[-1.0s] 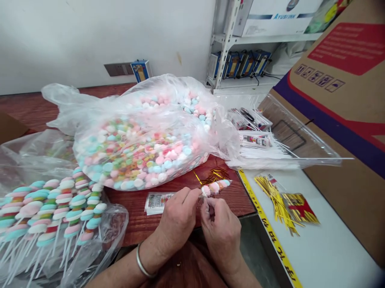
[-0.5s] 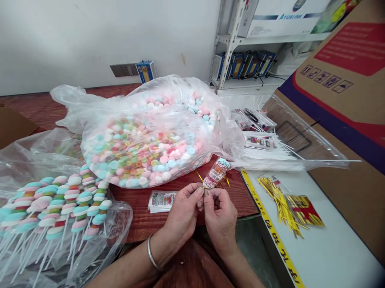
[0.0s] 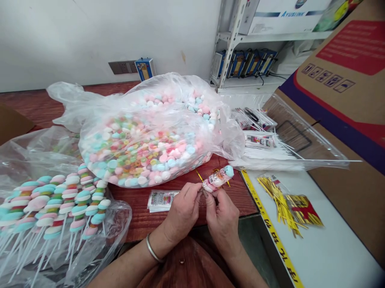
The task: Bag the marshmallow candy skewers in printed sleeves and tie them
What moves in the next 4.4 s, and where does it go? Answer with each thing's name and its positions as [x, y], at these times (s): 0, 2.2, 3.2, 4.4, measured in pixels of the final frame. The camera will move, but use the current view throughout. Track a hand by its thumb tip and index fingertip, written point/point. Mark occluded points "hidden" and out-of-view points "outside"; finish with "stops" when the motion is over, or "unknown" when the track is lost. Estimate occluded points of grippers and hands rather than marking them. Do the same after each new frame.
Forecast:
clear printed sleeve: [163, 199] [172, 197] [163, 202] [151, 206]
left hand: [200, 192]/[206, 189] [76, 241]/[79, 239] [162, 195]/[161, 194] [136, 197]/[145, 196]
right hand: [209, 193]/[206, 195] [185, 191]/[186, 193] [178, 199]/[182, 212] [165, 221]/[159, 214]

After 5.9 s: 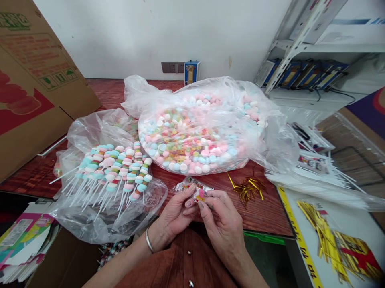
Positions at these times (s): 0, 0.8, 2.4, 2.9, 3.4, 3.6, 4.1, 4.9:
clear printed sleeve: [192, 190] [191, 192] [134, 178] [161, 174] [178, 171] [182, 169] [186, 169] [189, 171]
pastel marshmallow skewer: hidden hidden [174, 179] [188, 188] [200, 197] [201, 194] stops
left hand: [194, 186]/[192, 193] [188, 187]/[186, 190] [131, 175]/[125, 177] [166, 169]/[165, 171] [185, 162]/[184, 165] [188, 158]/[187, 164] [194, 160]/[193, 166] [192, 158]/[198, 167]
right hand: [203, 204]/[199, 203] [204, 213]/[203, 197] [189, 205]/[181, 201] unknown

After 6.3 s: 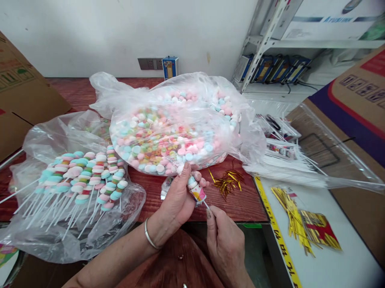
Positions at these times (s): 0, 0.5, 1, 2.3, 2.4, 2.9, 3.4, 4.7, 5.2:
clear printed sleeve: [193, 183] [193, 176] [193, 181] [196, 177] [199, 179] [204, 175] [208, 178] [196, 175] [198, 177]
pastel marshmallow skewer: [195, 186] [198, 184] [196, 187] [200, 184] [202, 185] [205, 178] [208, 180] [196, 176] [198, 177]
left hand: [190, 162]/[198, 170] [204, 167]/[206, 177] [195, 160]/[196, 167] [203, 166]/[208, 176] [209, 171]/[213, 182] [218, 186]/[221, 190] [216, 197]/[222, 197] [198, 188]/[197, 190] [195, 189]/[194, 189]
right hand: [207, 214]/[204, 209] [211, 205]/[204, 218] [208, 215]/[205, 224] [214, 202]/[208, 219] [211, 202]/[205, 212] [215, 199]/[207, 198] [217, 199]/[212, 208] [225, 189]/[225, 191] [231, 188]/[226, 187]

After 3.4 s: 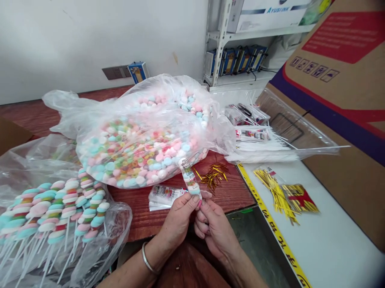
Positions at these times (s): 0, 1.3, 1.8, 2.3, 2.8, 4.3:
clear printed sleeve: [190, 179] [179, 179] [183, 179] [202, 184] [202, 179] [204, 234]
pastel marshmallow skewer: [191, 181] [179, 180] [182, 180] [202, 184] [202, 179] [204, 231]
gold twist tie: hidden hidden [214, 176] [189, 187] [189, 190] [202, 198]
left hand: [200, 196]/[208, 194] [181, 192]/[183, 194] [181, 193]/[181, 193] [182, 191]/[190, 194] [185, 189]/[192, 186] [190, 210]/[206, 214]
right hand: [201, 199]/[199, 208] [212, 184]/[213, 187] [216, 182]/[212, 182] [195, 195]/[192, 202] [193, 190]/[191, 196] [204, 202]/[204, 209]

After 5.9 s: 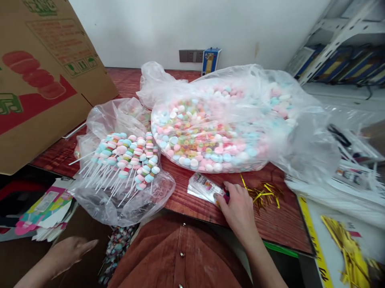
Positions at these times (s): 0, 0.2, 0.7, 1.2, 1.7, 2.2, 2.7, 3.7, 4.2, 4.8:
clear printed sleeve: [208, 188] [207, 189] [214, 190] [211, 188] [209, 186] [190, 189] [31, 193] [179, 166] [198, 173] [210, 173]
pastel marshmallow skewer: hidden hidden hidden hidden hidden hidden [142, 168] [215, 194] [223, 201] [221, 199]
right hand: [220, 192]/[222, 185] [221, 191]/[220, 190] [232, 191]/[225, 189] [224, 189]/[223, 199] [237, 201]/[226, 189] [215, 197]/[207, 192] [128, 181]/[132, 187] [233, 222]/[227, 212] [247, 236]/[240, 219] [237, 231]/[231, 236]

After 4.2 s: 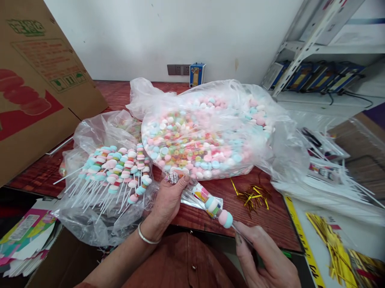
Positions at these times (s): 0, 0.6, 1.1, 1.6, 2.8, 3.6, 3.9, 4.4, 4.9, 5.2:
clear printed sleeve: [187, 183] [197, 181] [200, 178] [208, 180] [215, 180] [221, 177] [227, 183] [226, 185] [229, 185] [231, 183]
pastel marshmallow skewer: [214, 208] [212, 206] [215, 204] [219, 207] [225, 200] [226, 191] [228, 189] [228, 193] [230, 189] [232, 186]
left hand: [190, 175]/[187, 176] [205, 170]/[200, 173] [209, 170]/[207, 175] [212, 169]/[214, 177] [217, 171]/[223, 181] [227, 174]/[228, 176] [238, 181]/[237, 183] [235, 178]/[235, 180] [237, 173]/[238, 184] [254, 198]/[256, 207]
right hand: [238, 241]/[230, 225] [228, 237]/[224, 243] [229, 235]/[227, 243] [228, 232]/[222, 245] [233, 227]/[229, 230] [234, 218]/[226, 217] [241, 222]/[232, 228] [244, 222]/[236, 234] [241, 226]/[236, 222] [250, 210]/[238, 210]

